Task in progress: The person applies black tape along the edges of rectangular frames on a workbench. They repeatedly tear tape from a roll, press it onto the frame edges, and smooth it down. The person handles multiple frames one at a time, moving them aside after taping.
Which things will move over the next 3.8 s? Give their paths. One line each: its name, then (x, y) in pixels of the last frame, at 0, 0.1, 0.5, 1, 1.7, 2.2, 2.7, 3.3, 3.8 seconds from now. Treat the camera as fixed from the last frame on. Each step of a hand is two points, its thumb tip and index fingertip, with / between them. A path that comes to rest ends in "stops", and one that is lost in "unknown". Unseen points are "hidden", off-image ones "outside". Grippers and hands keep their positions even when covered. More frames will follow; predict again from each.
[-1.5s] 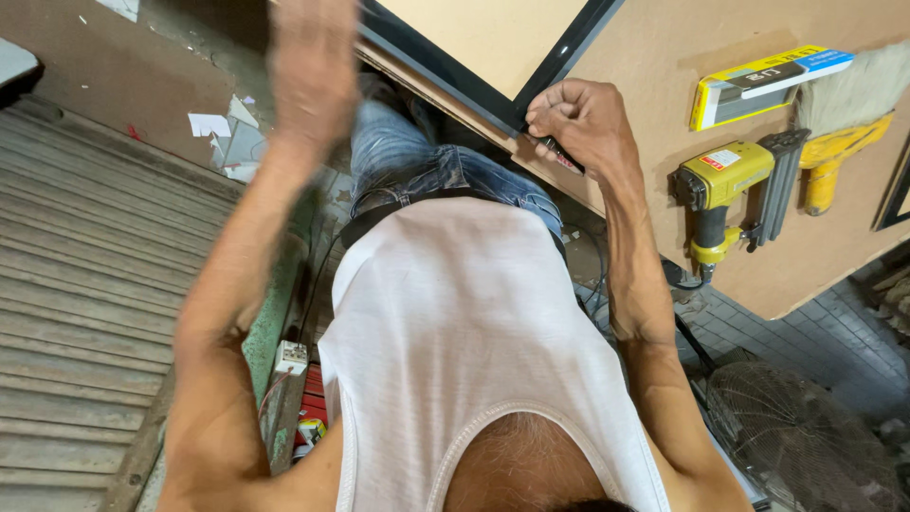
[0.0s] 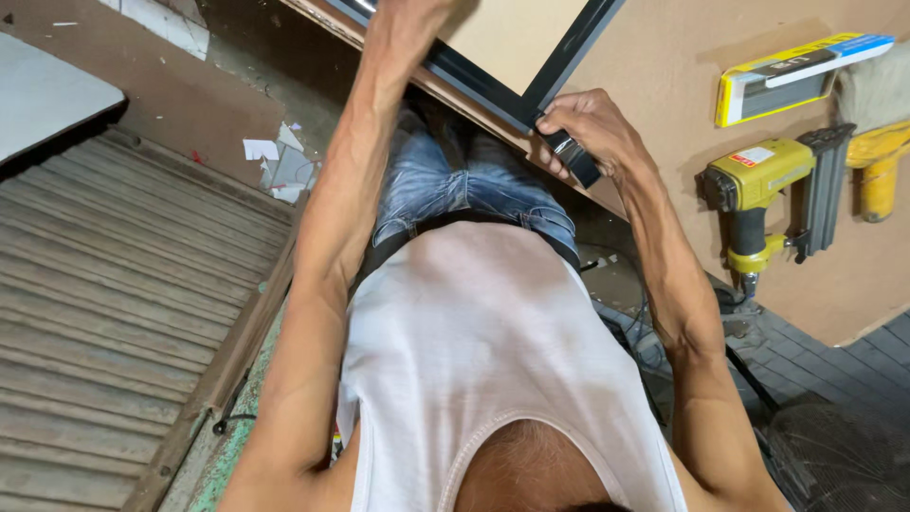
black tape roll: (573, 156) (568, 155) (563, 159) (561, 162) (566, 123) (600, 101) outside outside outside
black and grey utility knife: hidden (480, 32) (492, 164) (507, 156) outside outside hidden hidden outside
black rectangular frame with tan backing: (505, 40) (505, 40) (505, 40) (505, 40) outside outside outside outside outside
right hand: (543, 123)/(545, 133) (540, 121)/(537, 132) (539, 119)/(534, 132) (543, 126)/(536, 138) (518, 124)/(570, 97) (563, 73)/(608, 89) outside outside outside

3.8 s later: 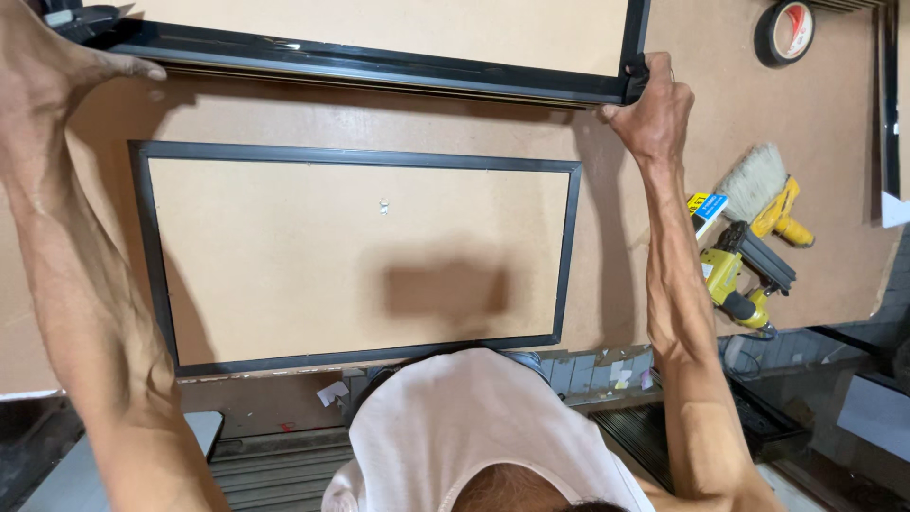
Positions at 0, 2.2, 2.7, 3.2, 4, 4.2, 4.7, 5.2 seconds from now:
black tape roll: (634, 81) (505, 166) (502, 163) (556, 173) (607, 178) (605, 178) (591, 178) (580, 171)
black and grey utility knife: (82, 21) (386, 286) stops
black rectangular frame with tan backing: (384, 26) (506, 15) (506, 15) (506, 15) hidden hidden hidden hidden
right hand: (604, 101)/(636, 69) (502, 169)/(495, 135) (496, 166)/(492, 133) (570, 164)/(568, 133) (590, 172)/(594, 165) (590, 172)/(594, 165) (579, 171)/(583, 166) (577, 172)/(575, 164)

